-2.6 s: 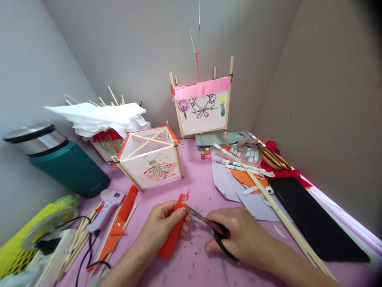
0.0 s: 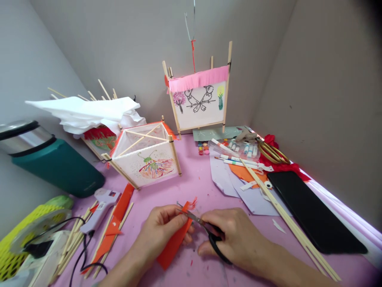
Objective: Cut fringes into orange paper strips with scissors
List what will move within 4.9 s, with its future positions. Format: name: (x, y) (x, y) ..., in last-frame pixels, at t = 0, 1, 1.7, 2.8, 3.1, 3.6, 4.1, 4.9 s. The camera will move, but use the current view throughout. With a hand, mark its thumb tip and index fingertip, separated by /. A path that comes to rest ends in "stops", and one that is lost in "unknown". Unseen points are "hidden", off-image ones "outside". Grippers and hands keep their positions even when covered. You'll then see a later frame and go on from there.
left hand: (191, 216)/(190, 224) (190, 216)/(188, 227) (187, 209)/(187, 216) (187, 210)/(186, 220) (190, 214)/(190, 220) (190, 215)/(190, 224) (190, 215)/(191, 223) (191, 217)/(191, 227)

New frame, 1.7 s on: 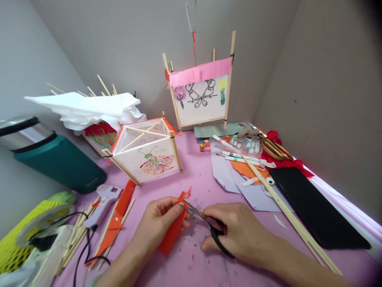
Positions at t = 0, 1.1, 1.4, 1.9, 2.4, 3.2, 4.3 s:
orange paper strip: (175, 226) (175, 229) (177, 230) (177, 232) (177, 233) (179, 233) (176, 229)
left hand: (188, 204)/(188, 211) (188, 205)/(188, 215) (191, 209)/(191, 216) (192, 211)/(191, 219) (191, 210)/(192, 218) (193, 212)/(192, 222) (190, 207)/(190, 214)

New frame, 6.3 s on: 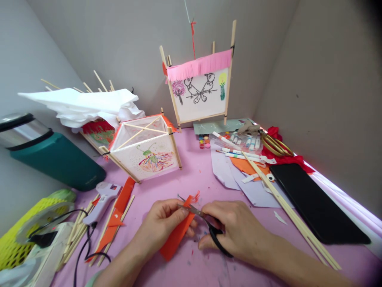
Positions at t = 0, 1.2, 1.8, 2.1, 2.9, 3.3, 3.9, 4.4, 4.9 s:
orange paper strip: (179, 230) (174, 225) (176, 223) (176, 222) (175, 222) (178, 225) stops
left hand: (193, 209)/(193, 217) (188, 203)/(188, 210) (188, 202)/(190, 209) (188, 202)/(189, 210) (187, 200)/(188, 210) (191, 205)/(192, 213) (189, 205)/(193, 213) (190, 205)/(192, 214) (192, 206)/(190, 217)

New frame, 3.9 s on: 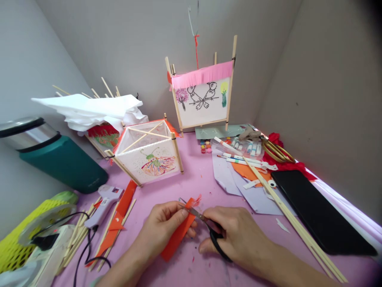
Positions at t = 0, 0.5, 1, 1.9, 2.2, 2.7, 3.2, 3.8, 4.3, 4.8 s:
left hand: (191, 210)/(195, 218) (192, 210)/(194, 219) (194, 211)/(192, 223) (190, 206)/(188, 211) (190, 207)/(189, 212) (190, 207)/(189, 215) (190, 208)/(189, 217) (195, 214)/(194, 221) stops
right hand: (199, 250)/(211, 233) (198, 249)/(208, 232) (198, 246)/(207, 233) (200, 244)/(203, 224) (200, 246)/(206, 229) (199, 243)/(210, 233) (200, 244)/(211, 233) (198, 251)/(208, 234) (198, 249)/(207, 234) (200, 247)/(205, 231)

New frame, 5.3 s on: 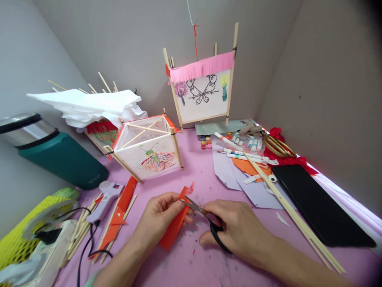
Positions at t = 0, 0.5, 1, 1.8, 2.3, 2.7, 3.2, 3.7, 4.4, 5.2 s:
orange paper strip: (175, 221) (177, 221) (176, 221) (179, 223) (179, 225) (179, 225) (180, 223) (177, 220) (179, 222) (183, 225)
left hand: (189, 201)/(189, 206) (191, 202)/(189, 207) (190, 202)/(188, 208) (192, 202)/(191, 211) (194, 204)/(193, 212) (192, 205)/(190, 214) (193, 206)/(193, 213) (190, 202)/(190, 208) (193, 206)/(192, 211) (195, 207)/(195, 214)
right hand: (200, 239)/(206, 220) (200, 239)/(207, 224) (200, 234)/(210, 225) (200, 238)/(210, 226) (198, 240)/(208, 227) (198, 238)/(208, 227) (199, 235)/(207, 223) (199, 241)/(209, 224) (199, 246)/(208, 225) (198, 248)/(204, 226)

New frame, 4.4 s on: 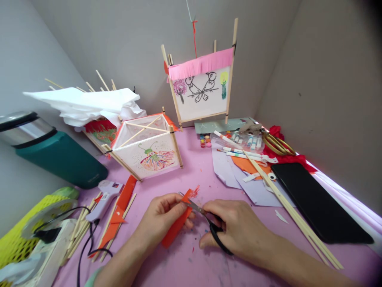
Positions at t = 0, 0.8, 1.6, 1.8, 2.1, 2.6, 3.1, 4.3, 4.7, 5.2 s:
right hand: (198, 244)/(207, 223) (197, 246)/(203, 224) (195, 241)/(205, 226) (195, 241)/(206, 226) (196, 242)/(205, 224) (198, 241)/(205, 220) (199, 240)/(205, 220) (198, 234)/(210, 224) (199, 235)/(211, 225) (197, 242)/(205, 222)

